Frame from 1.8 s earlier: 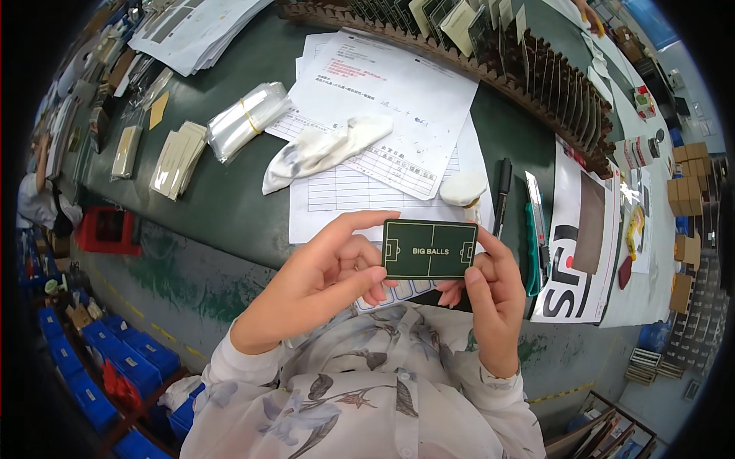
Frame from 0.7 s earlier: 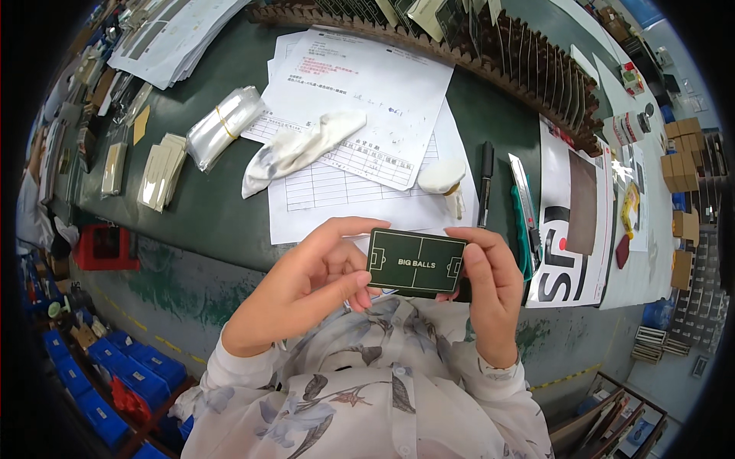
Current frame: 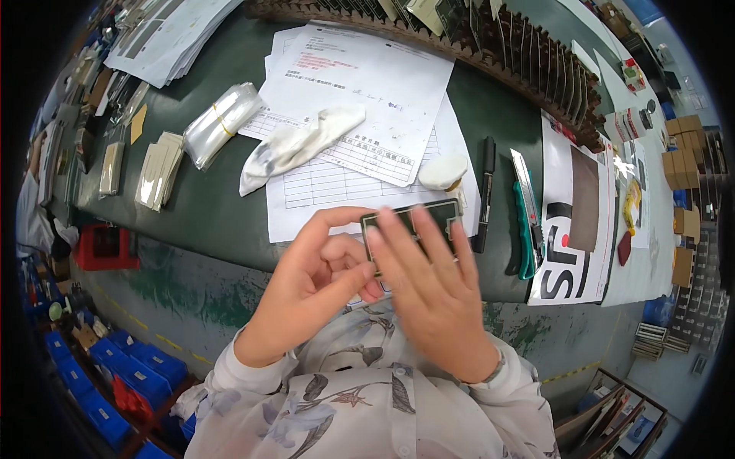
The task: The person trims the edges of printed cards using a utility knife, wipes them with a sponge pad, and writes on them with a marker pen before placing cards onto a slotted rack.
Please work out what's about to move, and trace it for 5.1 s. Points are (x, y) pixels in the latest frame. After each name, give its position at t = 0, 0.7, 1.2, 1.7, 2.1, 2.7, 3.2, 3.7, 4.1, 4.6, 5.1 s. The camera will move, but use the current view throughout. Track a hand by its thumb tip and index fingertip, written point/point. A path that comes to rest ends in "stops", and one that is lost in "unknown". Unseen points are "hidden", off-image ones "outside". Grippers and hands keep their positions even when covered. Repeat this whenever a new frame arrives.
green printed card: (411, 227) (412, 240) (416, 234) (423, 237) (428, 235) (444, 243) (440, 243) (422, 247) (404, 238) (405, 234) (549, 91)
left hand: (368, 270)/(370, 215) (363, 270)/(365, 217) (369, 261)/(374, 209) (371, 247)/(381, 208) (370, 238)/(385, 206) (387, 223)/(405, 218) (383, 225)/(402, 220) (371, 230)/(390, 228) (346, 223)/(369, 220) (349, 217)/(366, 216) (479, 87)/(477, 72)
right hand: (392, 279)/(377, 231) (450, 260)/(467, 211) (447, 253)/(471, 199) (461, 256)/(474, 200) (465, 265)/(478, 203) (476, 270)/(490, 210) (472, 268)/(484, 209) (464, 262)/(472, 211) (535, 215)/(545, 190) (531, 217)/(541, 193) (455, 257)/(455, 236)

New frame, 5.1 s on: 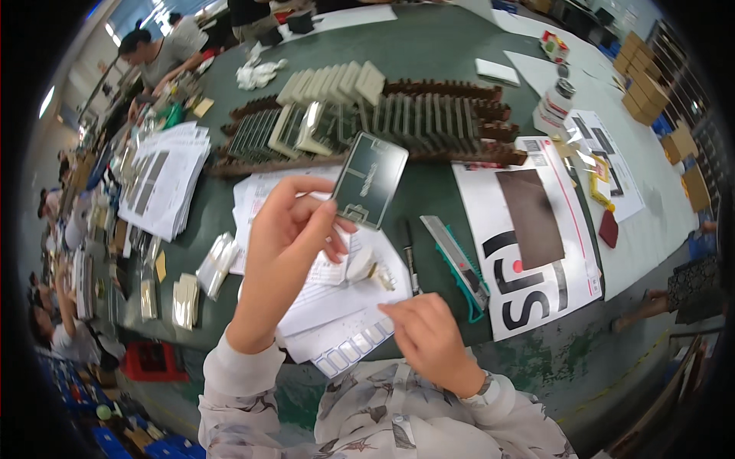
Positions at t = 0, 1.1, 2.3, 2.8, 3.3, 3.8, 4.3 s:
green printed card: (370, 180) (409, 68) (402, 80) (402, 80) hidden hidden hidden
green printed card with cream back: hidden hidden (350, 78) (377, 186) (395, 332) (347, 352) (352, 334)
left hand: (330, 205)/(334, 189) (391, 72)/(390, 63) (351, 81)/(339, 88) (322, 199)/(329, 203) (343, 342)/(360, 321) (304, 342)/(324, 331) (290, 323)/(308, 314)
right hand: (403, 322)/(387, 307) (390, 333)/(379, 315) (394, 337)/(384, 313) (405, 330)/(391, 327) (379, 344)/(377, 339) (361, 343)/(365, 323) (380, 328)/(370, 324)

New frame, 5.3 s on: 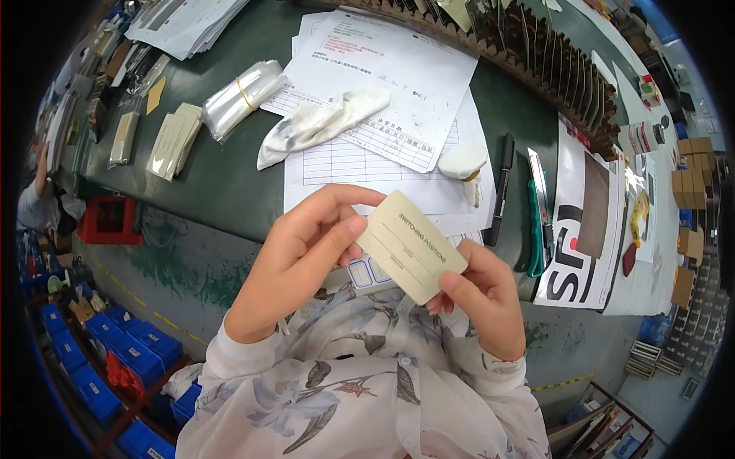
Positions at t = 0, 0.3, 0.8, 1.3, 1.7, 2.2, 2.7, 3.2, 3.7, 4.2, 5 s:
green printed card with cream back: (411, 247) (419, 298) (423, 236) (414, 250) (413, 260) (361, 227) (374, 215) stops
teal utility knife: (537, 212) (537, 212) (537, 212) (537, 212) (537, 212) (537, 212) (562, 211) (415, 289) (405, 276) (420, 264) (439, 283)
left hand: (356, 223)/(378, 202) (389, 263)/(414, 256) (357, 213)/(381, 216) (364, 236)/(380, 220) (367, 245)/(379, 228) (321, 212)/(325, 204) (317, 234)/(314, 207) (367, 287)/(360, 279) (331, 218)/(325, 222) (327, 127)/(327, 142) (328, 214)/(333, 197)
right hand: (446, 270)/(448, 277) (441, 253)/(434, 278) (455, 257)/(453, 249) (464, 245)/(441, 249) (461, 249)/(446, 253) (527, 216)/(527, 212) (549, 223)/(570, 187) (412, 302)/(401, 263) (393, 269)/(396, 255) (415, 229)/(422, 214) (431, 243)/(436, 239)

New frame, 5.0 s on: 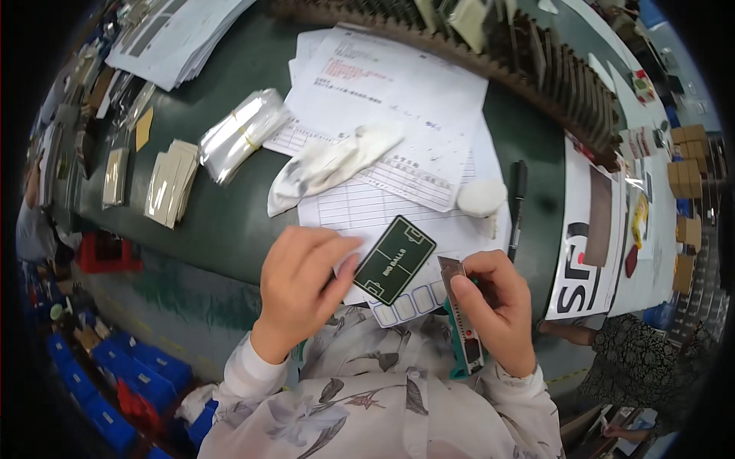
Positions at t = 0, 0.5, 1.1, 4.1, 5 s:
teal utility knife: (461, 317) (431, 279) (423, 275) (423, 273) (459, 311)
left hand: (347, 257)/(354, 242) (347, 278)/(375, 263) (346, 284)/(376, 261) unknown
right hand: (453, 282)/(458, 277) (419, 276)/(426, 271) (414, 275)/(419, 267) (415, 275)/(423, 267) (467, 273)/(474, 274)

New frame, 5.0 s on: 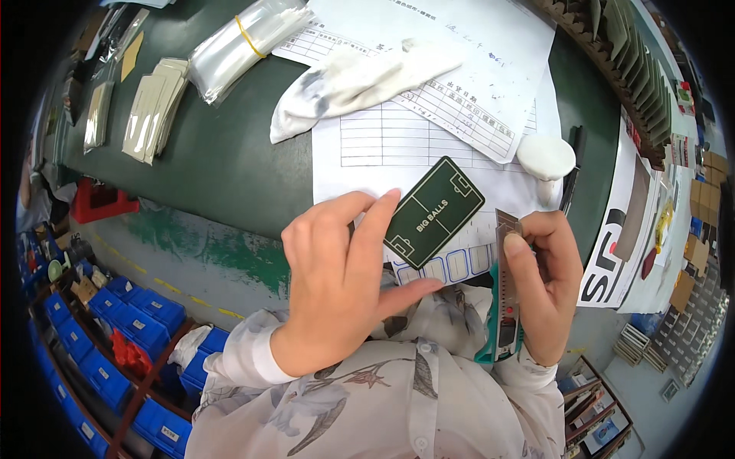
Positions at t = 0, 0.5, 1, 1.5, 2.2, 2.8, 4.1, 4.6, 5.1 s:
green printed card with cream back: (432, 212) (432, 217) (438, 227) stops
teal utility knife: (503, 289) (522, 307) (492, 293) (477, 254) stops
left hand: (412, 278)/(393, 198) (394, 260)/(426, 187) (359, 205)/(397, 174) (361, 232)/(396, 218) (371, 236)/(403, 217) (365, 226)/(403, 213) stops
right hand: (510, 241)/(518, 243) (532, 265)/(539, 268) (488, 252)/(498, 249) (456, 235)/(460, 226) stops

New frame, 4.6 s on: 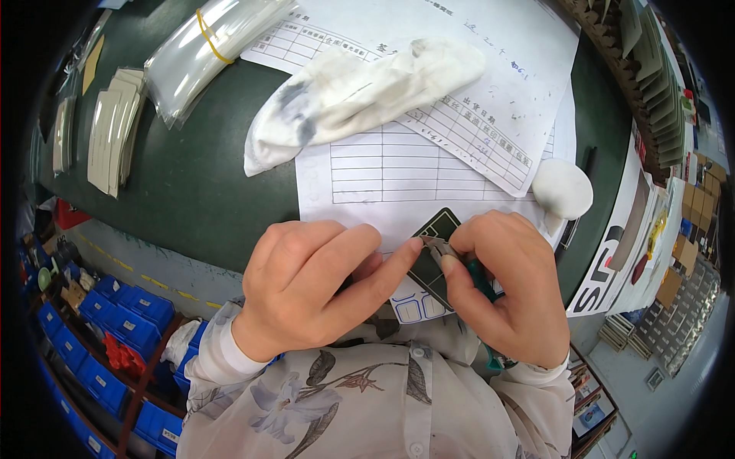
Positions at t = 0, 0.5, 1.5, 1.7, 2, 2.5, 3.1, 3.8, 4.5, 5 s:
teal utility knife: (477, 279) (477, 280) (583, 266) (579, 240) stops
round white sponge pad: (562, 189) (562, 189) (562, 189) (562, 189) (561, 184) (699, 235) (698, 188) (418, 241) (415, 265) (502, 194)
left hand: (355, 255)/(405, 242) (354, 255)/(406, 244) (385, 290)/(439, 230) (410, 293)/(470, 226) (360, 273)/(385, 241) (314, 253)/(354, 245) (340, 270)/(385, 270) (363, 268)/(379, 278) (370, 270)/(379, 282) (352, 269)/(378, 277)
right hand: (458, 266)/(466, 262) (459, 266)/(466, 262) (607, 228)/(602, 222) (596, 214)/(600, 198) (555, 209)/(580, 201) (703, 232)/(695, 228) (714, 189)/(699, 165) (449, 257)/(426, 213) (446, 286)/(421, 250) (509, 215)/(506, 180)

